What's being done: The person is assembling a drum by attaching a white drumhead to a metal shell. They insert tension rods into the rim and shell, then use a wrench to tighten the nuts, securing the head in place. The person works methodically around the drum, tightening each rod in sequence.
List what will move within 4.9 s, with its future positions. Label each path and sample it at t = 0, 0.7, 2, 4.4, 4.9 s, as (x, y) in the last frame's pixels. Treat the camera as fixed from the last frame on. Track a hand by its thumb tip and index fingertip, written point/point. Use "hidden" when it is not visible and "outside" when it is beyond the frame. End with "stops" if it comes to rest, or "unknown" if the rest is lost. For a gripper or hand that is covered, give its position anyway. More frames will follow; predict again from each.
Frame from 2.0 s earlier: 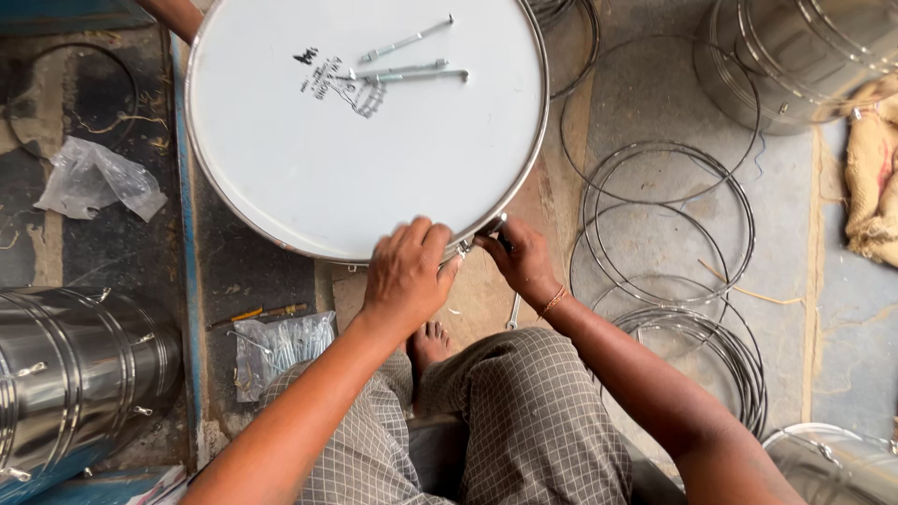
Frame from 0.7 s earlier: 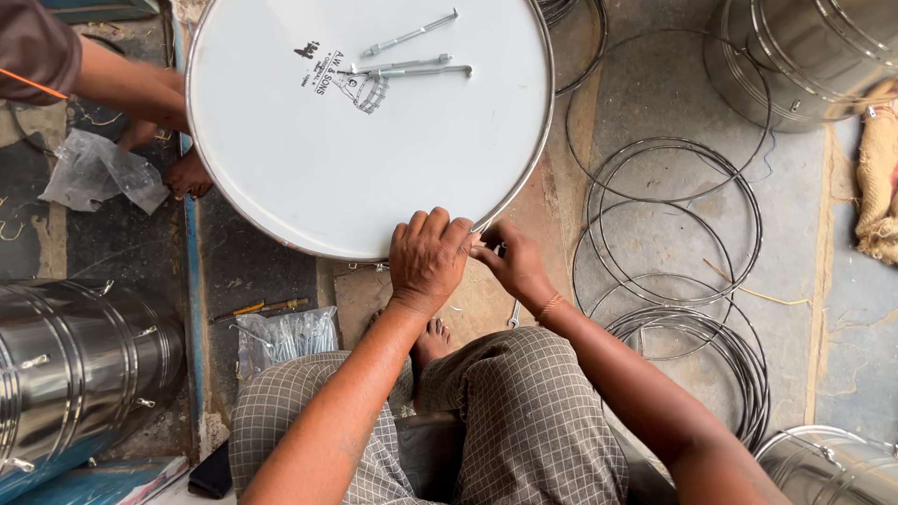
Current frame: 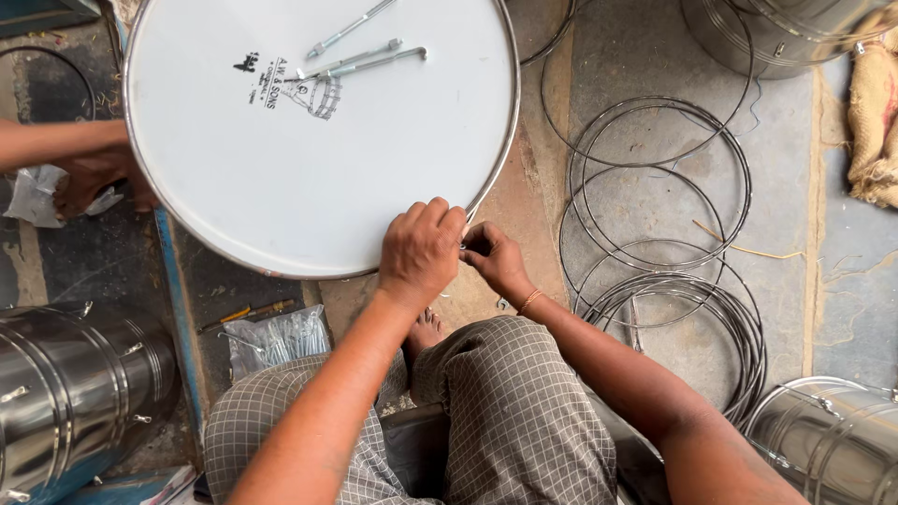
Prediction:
steel drum with white drumhead: (320, 105) (321, 99) (322, 119) (536, 210) (536, 210)

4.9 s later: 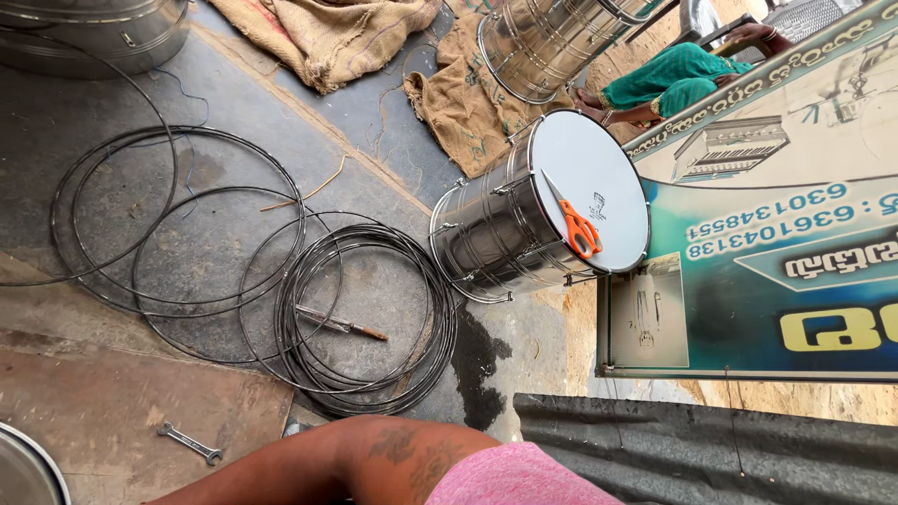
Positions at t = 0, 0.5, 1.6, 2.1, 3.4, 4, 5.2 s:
steel drum with white drumhead: (25, 469) (25, 469) outside hidden hidden hidden hidden

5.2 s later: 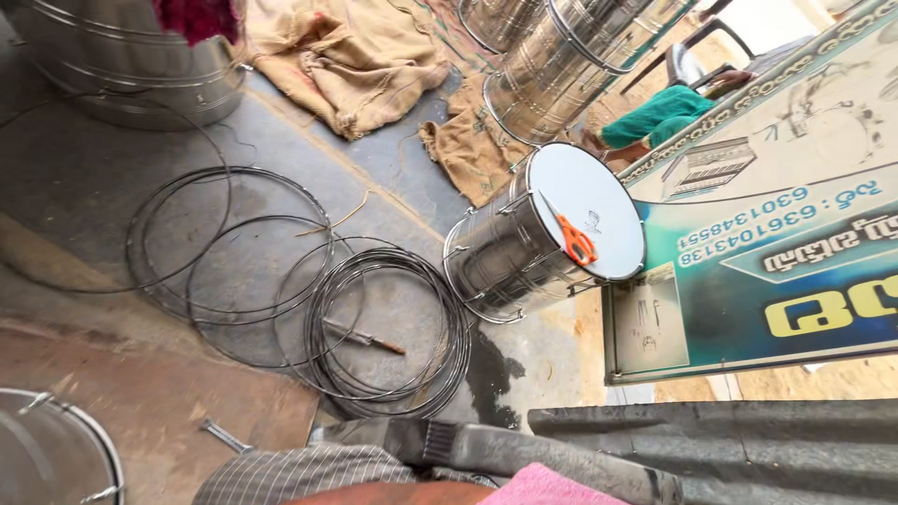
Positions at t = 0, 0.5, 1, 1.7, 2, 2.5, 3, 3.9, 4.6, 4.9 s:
steel drum with white drumhead: (53, 452) (53, 452) outside outside outside outside outside outside outside outside
silver tension rod: hidden hidden hidden outside outside (22, 387) (108, 432) (43, 458) (54, 466) (57, 463)

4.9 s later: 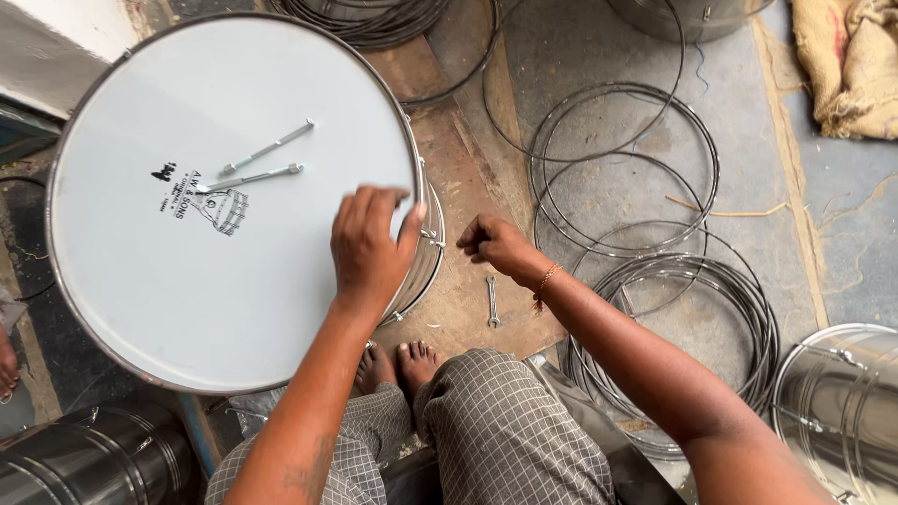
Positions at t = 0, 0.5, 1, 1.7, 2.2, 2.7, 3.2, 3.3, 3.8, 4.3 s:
steel drum with white drumhead: (239, 203) (259, 183) (270, 178) (281, 176) (281, 174) (289, 174) (292, 176) (291, 178) (285, 173) (278, 175)
left hand: (430, 212)/(409, 198) (493, 204)/(465, 184) (492, 206)/(460, 187) (491, 213)/(462, 185) (489, 213)/(461, 184) (491, 213)/(461, 188) (489, 210)/(459, 183) (489, 210)/(460, 184) (491, 207)/(461, 178) (492, 209)/(455, 184)
right hand: (467, 243)/(463, 238) (446, 243)/(450, 237) (442, 237)/(450, 234) (441, 229)/(444, 222) (442, 241)/(446, 231) (469, 204)/(470, 184) (449, 232)/(452, 210) (437, 241)/(441, 227) (439, 233)/(442, 226) (438, 233)/(444, 227)

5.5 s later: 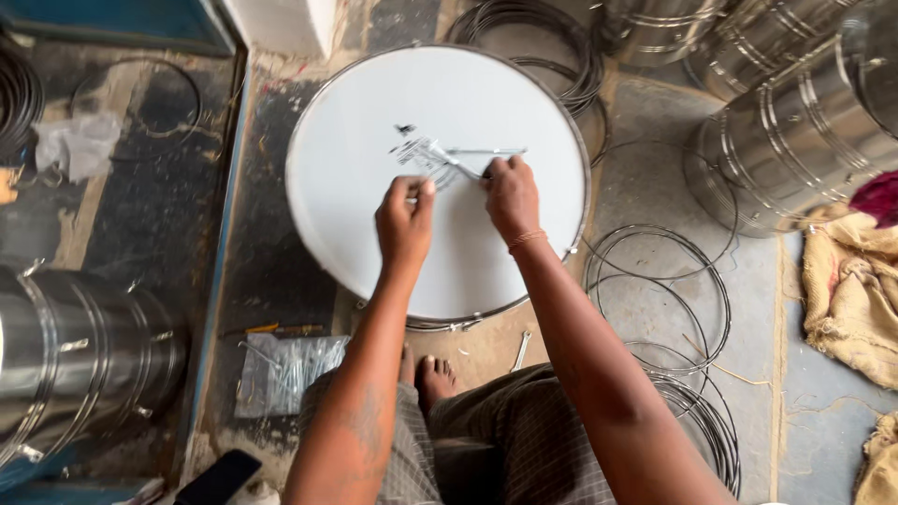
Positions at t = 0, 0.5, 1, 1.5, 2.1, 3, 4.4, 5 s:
steel drum with white drumhead: (436, 184) (436, 184) (436, 184) (436, 184) (436, 184) (436, 184) (385, 171) (403, 176)
silver tension rod: (457, 164) (441, 190) (423, 184) (426, 188) (437, 189) (431, 186) (662, 162) (615, 209)
left hand: (430, 186)/(423, 187) (466, 197)/(457, 200) (441, 182)/(434, 188) (446, 189)/(437, 192) (457, 192)/(446, 198) (451, 189)/(438, 197) (264, 166)/(212, 152) (298, 144)/(268, 115)
right hand: (486, 182)/(488, 177) (462, 226)/(468, 205) (466, 235)/(461, 200) (460, 227)/(458, 207) (447, 242)/(464, 228) (450, 245)/(461, 234) (634, 184)/(650, 185) (599, 220)/(611, 219)

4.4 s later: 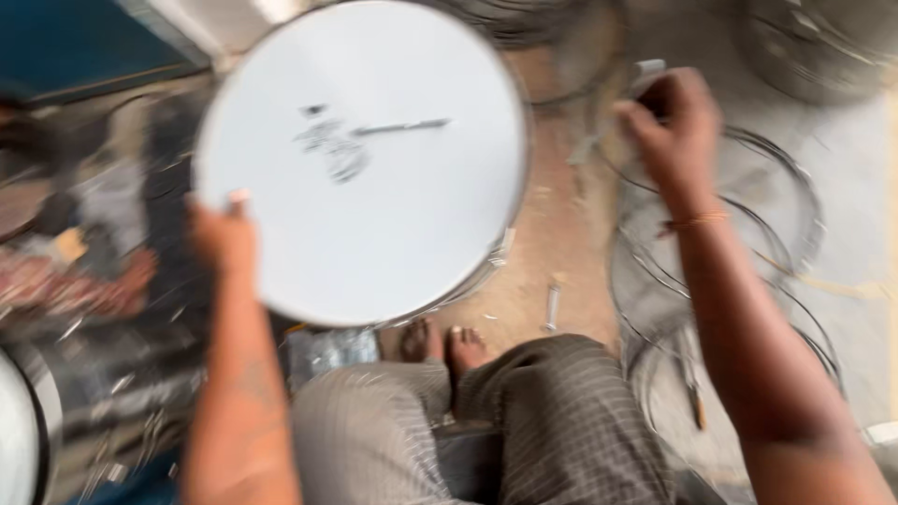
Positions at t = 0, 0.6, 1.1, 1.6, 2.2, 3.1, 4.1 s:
steel drum with white drumhead: (361, 164) (376, 166) (398, 153) (434, 133) (432, 148) stops
silver tension rod: (650, 73) (606, 149) (583, 194) (577, 192) hidden hidden hidden
left hand: (243, 198)/(193, 199) (257, 170)/(219, 151) unknown
right hand: (623, 109)/(645, 105) (595, 163)/(611, 157) (582, 195)/(592, 186) (581, 200)/(593, 184) (552, 249)/(555, 244) (565, 217)/(580, 202) (559, 217)/(573, 199)

